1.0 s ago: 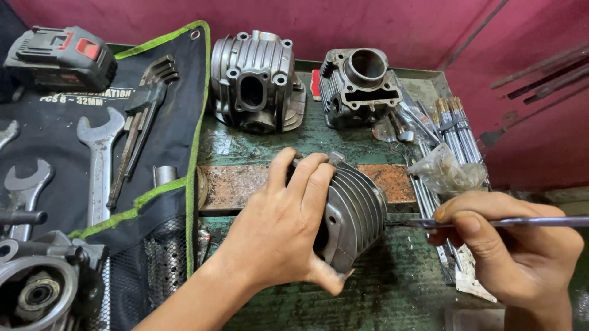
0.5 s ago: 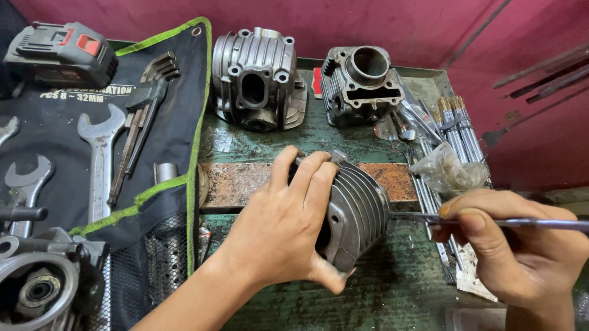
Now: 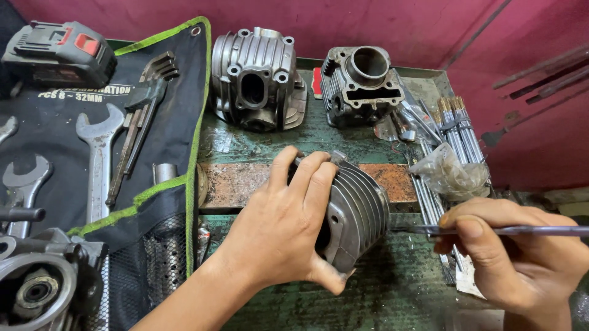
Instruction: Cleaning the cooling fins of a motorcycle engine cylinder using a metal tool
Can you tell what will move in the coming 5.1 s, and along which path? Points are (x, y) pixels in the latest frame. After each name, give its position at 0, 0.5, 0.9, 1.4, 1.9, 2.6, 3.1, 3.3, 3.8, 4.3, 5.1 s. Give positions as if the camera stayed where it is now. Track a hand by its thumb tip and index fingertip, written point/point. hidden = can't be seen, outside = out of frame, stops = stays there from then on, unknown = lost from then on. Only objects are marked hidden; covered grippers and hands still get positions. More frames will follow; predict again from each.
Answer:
thin brush with shiny purple handle: (500, 230) (498, 227) (496, 228) (495, 206) (495, 203) (495, 214) (493, 211) (498, 211) stops
right hand: (459, 219)/(446, 220) (467, 214)/(450, 217) (452, 214)/(444, 216) (466, 198)/(447, 203) (471, 194)/(452, 200) (462, 207)/(447, 215) (465, 200)/(449, 211) (471, 198)/(455, 207) (468, 201)/(449, 207) (470, 199)/(452, 205) (473, 202)/(456, 208)

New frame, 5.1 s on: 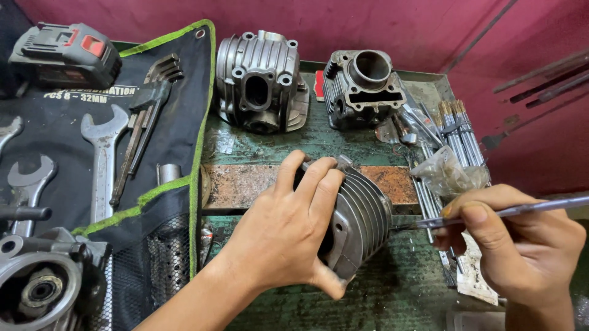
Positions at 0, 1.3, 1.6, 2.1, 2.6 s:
thin brush with shiny purple handle: (497, 214) (488, 194) (490, 188) (494, 189) (498, 192)
right hand: (472, 204)/(456, 210) (464, 194)/(445, 202) (464, 189)/(443, 200) (470, 189)/(449, 199) (474, 187)/(452, 193)

